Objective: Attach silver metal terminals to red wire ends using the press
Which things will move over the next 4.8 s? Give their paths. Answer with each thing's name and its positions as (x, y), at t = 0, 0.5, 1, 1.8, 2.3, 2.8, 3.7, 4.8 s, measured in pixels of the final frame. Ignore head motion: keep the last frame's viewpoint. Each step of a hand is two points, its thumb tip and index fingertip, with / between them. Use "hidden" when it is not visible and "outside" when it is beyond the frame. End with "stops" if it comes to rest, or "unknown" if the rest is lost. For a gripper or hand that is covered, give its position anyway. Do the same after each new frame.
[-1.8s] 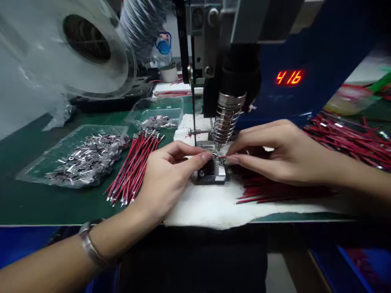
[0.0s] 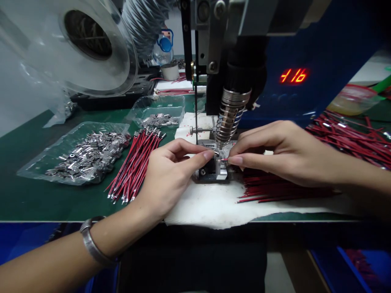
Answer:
right hand: (228, 161)/(231, 171) (229, 160)/(232, 170) (227, 163)/(233, 169) (229, 157)/(228, 163) (231, 161)/(228, 164) (233, 159)/(226, 162) (234, 161)/(228, 164) (232, 160)/(231, 168)

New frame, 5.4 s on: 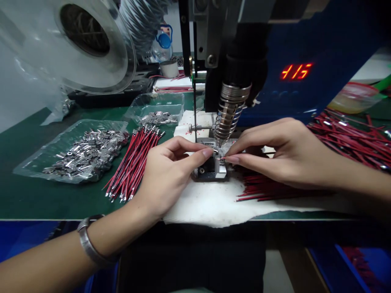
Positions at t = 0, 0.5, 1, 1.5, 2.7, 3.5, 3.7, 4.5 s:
left hand: (222, 149)/(205, 154) (220, 151)/(204, 154) (216, 150)/(205, 154) (215, 147)/(205, 153) stops
right hand: (229, 160)/(228, 166) (234, 155)/(226, 164) (233, 156)/(224, 161) (236, 158)/(227, 160) (230, 161)/(226, 166) (237, 162)/(234, 165) stops

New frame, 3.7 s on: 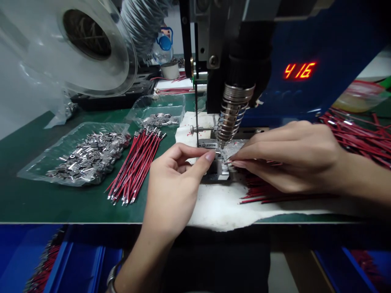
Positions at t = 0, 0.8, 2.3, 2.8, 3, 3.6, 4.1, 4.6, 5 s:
red wire: (232, 161) (231, 162) (228, 153) stops
right hand: (239, 165)/(237, 167) (239, 163)/(237, 170) (232, 155)/(227, 158) stops

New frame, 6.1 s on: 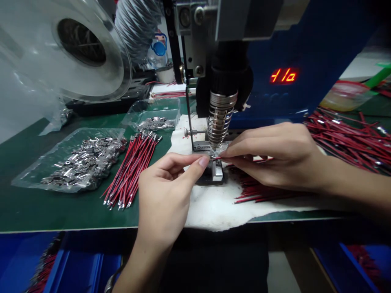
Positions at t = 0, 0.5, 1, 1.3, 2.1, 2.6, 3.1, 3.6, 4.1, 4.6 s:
red wire: (226, 158) (226, 156) (226, 156) (226, 156) (226, 157) (227, 157) (226, 157) (226, 157) (227, 156) (253, 169)
silver metal terminal: (213, 159) (212, 158) (212, 159) (211, 159) (211, 159) (212, 159) (212, 159) (212, 159) (212, 158) (219, 172)
left hand: (210, 156)/(204, 159) (209, 156)/(205, 164) (210, 157)/(205, 166) (209, 156)/(206, 162) (203, 154)/(206, 162) (205, 152)/(206, 165) (202, 155)/(205, 164) (201, 155)/(206, 164) (201, 156)/(206, 162) (188, 163)/(197, 194)
right hand: (230, 160)/(223, 162) (230, 159)/(221, 160) (228, 159)/(219, 162) (229, 159)/(221, 162) (232, 158)/(224, 163) (232, 158)/(222, 163) (232, 158)/(221, 162) (231, 158)/(221, 163) (232, 157)/(223, 160) (236, 170)/(238, 174)

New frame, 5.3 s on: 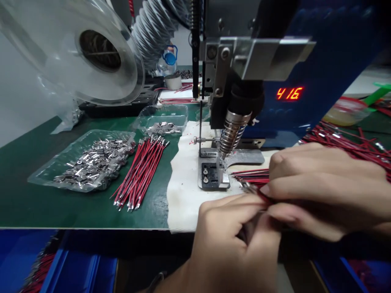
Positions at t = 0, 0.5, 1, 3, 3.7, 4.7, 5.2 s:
red wire: (261, 195) (168, 162) hidden hidden hidden hidden hidden
silver metal terminal: (247, 187) (175, 143) hidden hidden hidden hidden hidden
red wire: hidden (246, 168) (236, 168) (231, 164) stops
silver metal terminal: hidden hidden hidden (178, 163) (216, 155) (219, 158) (221, 158)
left hand: (278, 207)/(278, 242) (166, 183)/(149, 211) (141, 167)/(124, 179) (172, 173)/(172, 169) (218, 150)/(211, 156) (220, 154)/(212, 159) (220, 155)/(213, 159)
right hand: (262, 205)/(269, 210) (244, 172)/(263, 182) (239, 172)/(232, 174) (235, 165)/(232, 167) (234, 166)/(226, 168) stops

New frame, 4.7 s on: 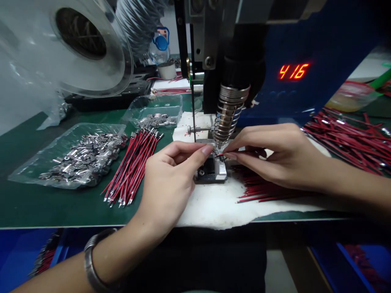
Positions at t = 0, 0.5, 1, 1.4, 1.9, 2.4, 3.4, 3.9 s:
left hand: (215, 143)/(207, 149) (215, 144)/(208, 149) (213, 150)/(205, 155) (213, 151)/(205, 157) (213, 152)/(206, 157) (215, 151)/(207, 159) (213, 152)/(204, 158) (214, 152)/(203, 159)

